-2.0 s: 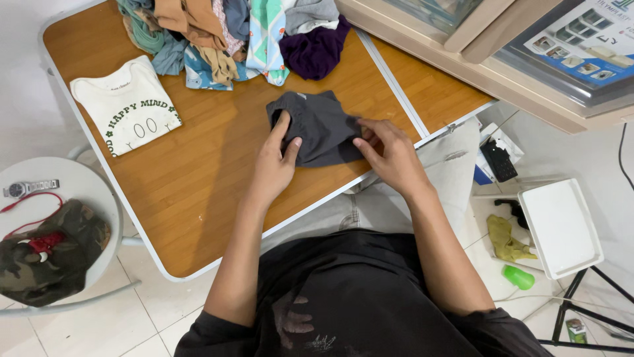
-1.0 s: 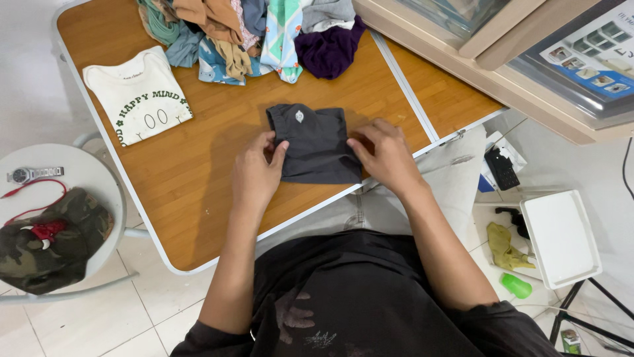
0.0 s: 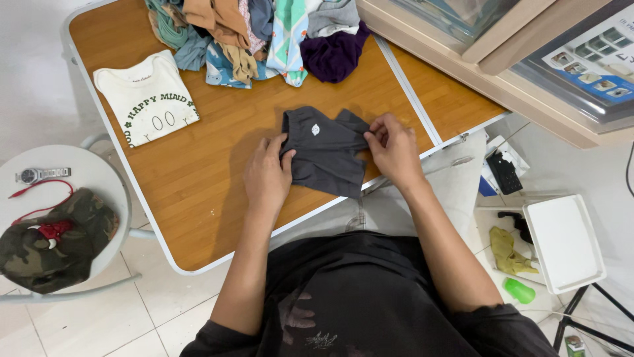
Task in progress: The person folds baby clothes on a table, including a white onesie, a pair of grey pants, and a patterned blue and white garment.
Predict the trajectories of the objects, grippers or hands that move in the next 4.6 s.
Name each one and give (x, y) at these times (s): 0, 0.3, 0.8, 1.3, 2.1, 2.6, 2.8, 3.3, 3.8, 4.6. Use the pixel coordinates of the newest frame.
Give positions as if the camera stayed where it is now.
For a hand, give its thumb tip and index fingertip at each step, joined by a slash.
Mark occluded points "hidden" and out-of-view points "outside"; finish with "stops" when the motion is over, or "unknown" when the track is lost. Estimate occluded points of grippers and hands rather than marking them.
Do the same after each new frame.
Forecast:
right hand: (366, 135)/(374, 130) (368, 137)/(371, 124) (346, 120)/(356, 106) (355, 119)/(358, 114) (361, 112)/(368, 96) (375, 139)/(384, 139) (365, 143)/(373, 138) (364, 143)/(365, 132) (367, 150)/(366, 140) (369, 153)/(370, 148)

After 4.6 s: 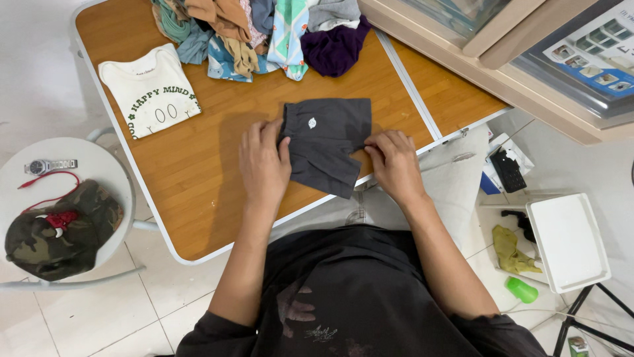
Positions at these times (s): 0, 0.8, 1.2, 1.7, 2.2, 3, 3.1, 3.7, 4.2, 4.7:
dark grey baby shorts: (324, 141) (305, 134) (305, 132) (306, 132) (305, 131) (308, 130) stops
left hand: (287, 138)/(278, 119) (276, 159)/(293, 134) (323, 173)/(331, 156) (318, 179)/(334, 157) (318, 178)/(334, 159) (317, 181)/(336, 163) (318, 180)/(336, 164) (315, 181)/(335, 160) stops
right hand: (368, 148)/(369, 142) (348, 168)/(343, 161) (365, 152)/(358, 141) (385, 136)/(383, 129) (372, 130)/(377, 130) (377, 121)/(383, 124) (376, 121)/(382, 124) (338, 174)/(336, 149) (342, 186)/(341, 149) (350, 168)/(352, 136)

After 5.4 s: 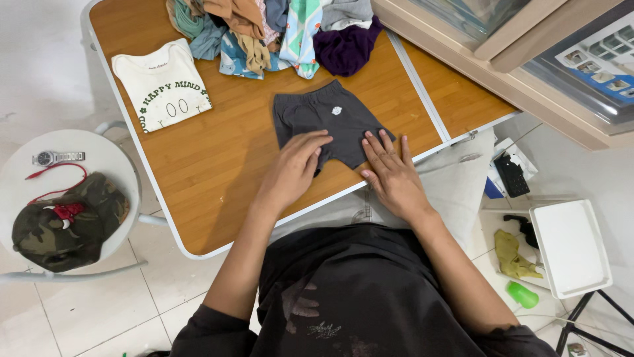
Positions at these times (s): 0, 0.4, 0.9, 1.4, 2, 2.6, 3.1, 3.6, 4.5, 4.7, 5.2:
dark grey baby shorts: (328, 129) (330, 128) (321, 133) (338, 124) (344, 121) stops
left hand: (320, 152)/(329, 136) (309, 147)/(314, 125) (307, 158)/(304, 132) (327, 175)/(318, 165) (312, 163)/(307, 160) (308, 158)/(305, 157) (323, 149)/(318, 141) (315, 155)/(326, 124) (295, 175)/(301, 164) (292, 178)/(302, 165) (312, 180)/(319, 166)
right hand: (362, 172)/(365, 140) (373, 160)/(373, 132) (346, 166)/(346, 138) (354, 162)/(363, 136) (329, 169)/(329, 147) (341, 154)/(343, 154) (340, 152)/(342, 151) (342, 162)/(340, 150) (345, 167)/(343, 159) (347, 168)/(345, 164) (354, 169)/(349, 163)

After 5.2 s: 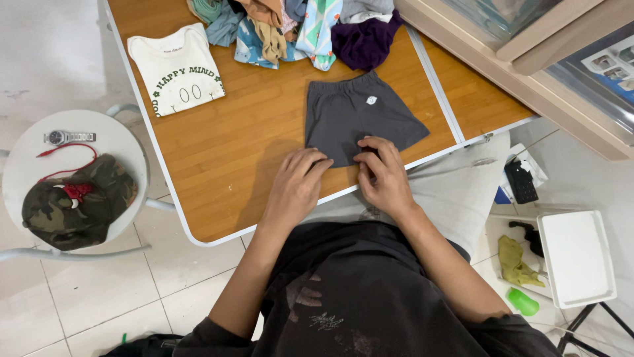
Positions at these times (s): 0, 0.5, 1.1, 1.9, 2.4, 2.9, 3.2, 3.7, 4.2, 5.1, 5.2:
dark grey baby shorts: (359, 119) (359, 118) (345, 126) (347, 115) (357, 124) (370, 137) (364, 127) (362, 128) (361, 129) (344, 130) (343, 129)
left hand: (320, 174)/(328, 161) (348, 176)/(350, 148) (354, 179)/(355, 146) (341, 162)/(341, 131) (333, 148)/(326, 112) (330, 145)/(337, 123) (329, 146)/(328, 125) (329, 118)/(319, 119) (331, 121)/(322, 120) (310, 119)/(303, 99) (310, 121)/(302, 101)
right hand: (363, 165)/(358, 160) (335, 108)/(332, 100) (310, 103)/(301, 89) (348, 101)/(346, 84) (394, 148)/(395, 130) (352, 155)/(369, 124) (358, 154)/(363, 117) (349, 144)/(359, 114) (350, 145)/(361, 116) (366, 135)/(376, 112) (367, 133)/(373, 109)

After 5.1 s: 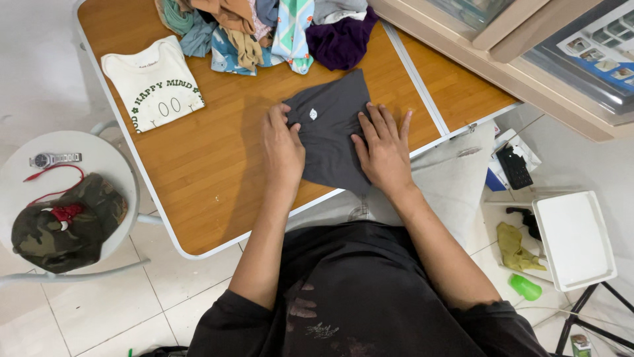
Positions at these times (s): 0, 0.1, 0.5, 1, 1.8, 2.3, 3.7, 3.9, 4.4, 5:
left hand: (297, 126)/(288, 107) (297, 128)/(287, 108) (306, 138)/(293, 108) (305, 139)/(287, 107) (294, 115)/(290, 117) (299, 110)/(293, 104) (329, 134)/(318, 106) (326, 134)/(317, 103) (323, 130)/(317, 98) (336, 147)/(328, 112)
right hand: (354, 137)/(362, 114) (355, 136)/(359, 111) (361, 139)/(354, 108) (325, 121)/(343, 83) (337, 135)/(351, 98) (340, 133)/(352, 99) (334, 142)/(333, 110) (340, 136)/(337, 104) (336, 144)/(338, 108) (352, 149)/(355, 113)

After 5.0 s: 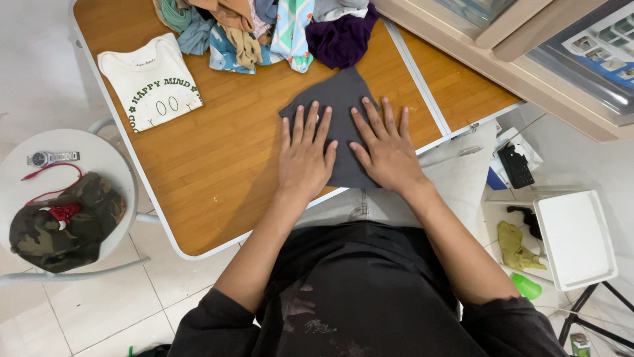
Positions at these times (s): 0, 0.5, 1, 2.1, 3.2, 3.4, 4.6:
dark grey baby shorts: (335, 131) (323, 152) (315, 153) (322, 121) (312, 153) (314, 151) (315, 141)
left hand: (335, 143)/(327, 109) (298, 156)/(295, 125) (278, 129)/(270, 122) (285, 110)/(280, 100) (274, 176)/(267, 165) (277, 169)/(269, 159) (273, 146)/(266, 142)
right hand: (351, 146)/(354, 109) (345, 158)/(347, 134) (341, 101)/(338, 81) (374, 88)/(371, 83) (350, 148)/(348, 142) (346, 130)/(348, 125) (338, 112)/(342, 105)

